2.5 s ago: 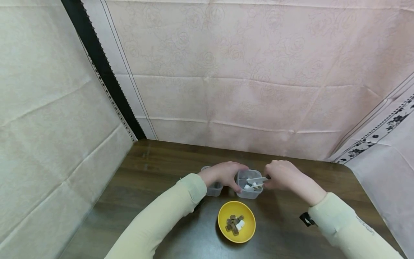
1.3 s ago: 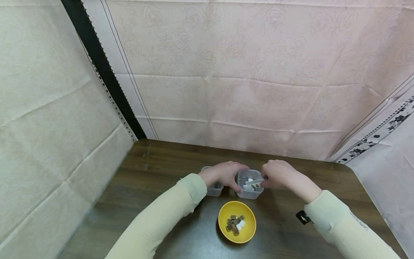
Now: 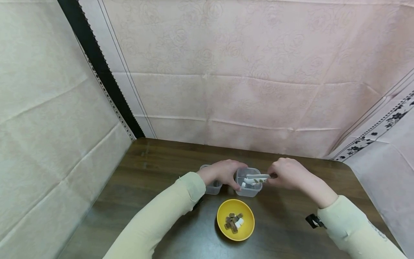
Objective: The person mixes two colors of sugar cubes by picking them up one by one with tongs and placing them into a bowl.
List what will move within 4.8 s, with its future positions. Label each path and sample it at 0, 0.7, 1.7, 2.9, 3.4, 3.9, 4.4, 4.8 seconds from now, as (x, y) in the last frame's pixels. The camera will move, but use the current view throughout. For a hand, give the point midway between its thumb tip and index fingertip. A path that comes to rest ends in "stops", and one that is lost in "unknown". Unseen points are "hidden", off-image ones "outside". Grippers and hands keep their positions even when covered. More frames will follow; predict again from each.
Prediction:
white-tipped metal tongs: (262, 178) (267, 180) (257, 215) (262, 204) (268, 182) (262, 178) (259, 179) (257, 179)
white sugar cube: hidden (246, 182) (238, 221) (241, 230) stops
right hand: (270, 181) (273, 186) (268, 218) (271, 208) (279, 186) (268, 181) (262, 181) (260, 181)

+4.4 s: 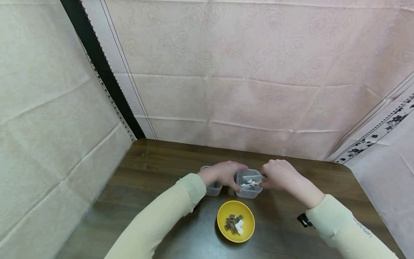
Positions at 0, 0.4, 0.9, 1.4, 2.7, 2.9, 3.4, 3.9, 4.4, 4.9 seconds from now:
white-tipped metal tongs: (259, 180) (257, 180) (256, 182) (256, 182) (268, 185) (268, 190) (261, 208) (252, 222) (250, 226) (252, 220)
white sugar cube: (244, 186) (244, 186) (244, 186) (244, 185) (249, 184) (248, 189) (240, 208) (235, 226) (235, 231) (234, 231)
right hand: (262, 183) (260, 182) (258, 183) (258, 183) (277, 189) (276, 195) (270, 212) (262, 224) (258, 229) (263, 223)

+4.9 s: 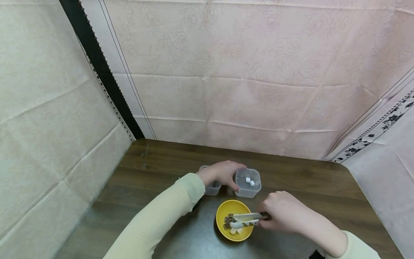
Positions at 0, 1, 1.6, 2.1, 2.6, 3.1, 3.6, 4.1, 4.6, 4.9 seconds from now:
white-tipped metal tongs: (250, 219) (266, 181) (261, 179) (256, 179) (255, 180) (254, 181) (254, 179) (253, 180) (255, 179) (258, 180)
right hand: (262, 222) (276, 186) (267, 183) (263, 181) (261, 181) (260, 182) (259, 179) (257, 179) (261, 180) (266, 183)

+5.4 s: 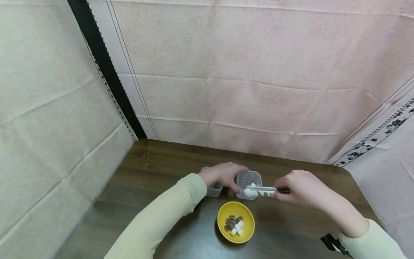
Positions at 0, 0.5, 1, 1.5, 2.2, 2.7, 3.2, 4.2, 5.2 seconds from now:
white-tipped metal tongs: (268, 191) (262, 205) (250, 218) (243, 223) (251, 212) (267, 197) (271, 184) (262, 180) (255, 181)
white sugar cube: (247, 191) (242, 206) (231, 222) (227, 228) stops
right hand: (275, 196) (271, 210) (259, 222) (251, 225) (261, 217) (275, 202) (280, 188) (269, 179) (259, 177)

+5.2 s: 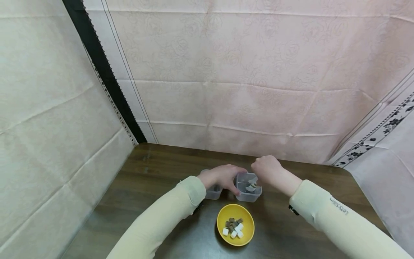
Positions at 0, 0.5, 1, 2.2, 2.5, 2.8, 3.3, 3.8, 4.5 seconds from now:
white-tipped metal tongs: (254, 183) (255, 184) (256, 185) (262, 182) (264, 185) (264, 190) (256, 207) (248, 215) (245, 217)
white sugar cube: (251, 189) (250, 190) (250, 191) (247, 185) (246, 187) (243, 192) (235, 209) (229, 218) (224, 224)
right hand: (258, 178) (259, 178) (260, 180) (271, 183) (272, 188) (270, 194) (263, 212) (255, 219) (254, 220)

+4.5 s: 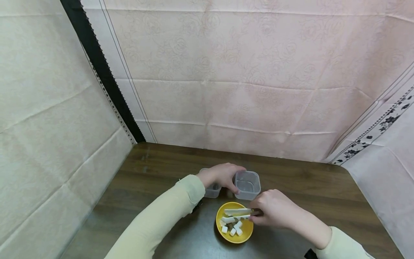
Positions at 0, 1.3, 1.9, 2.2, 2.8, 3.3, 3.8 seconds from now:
white-tipped metal tongs: (243, 214) (275, 204) (285, 210) (283, 214) (279, 218) (275, 220) (272, 220)
left hand: (242, 182) (221, 167) (190, 166) (178, 169) (164, 182) (163, 189) (165, 196)
right hand: (252, 218) (280, 209) (288, 216) (286, 220) (281, 223) (281, 227) (278, 227)

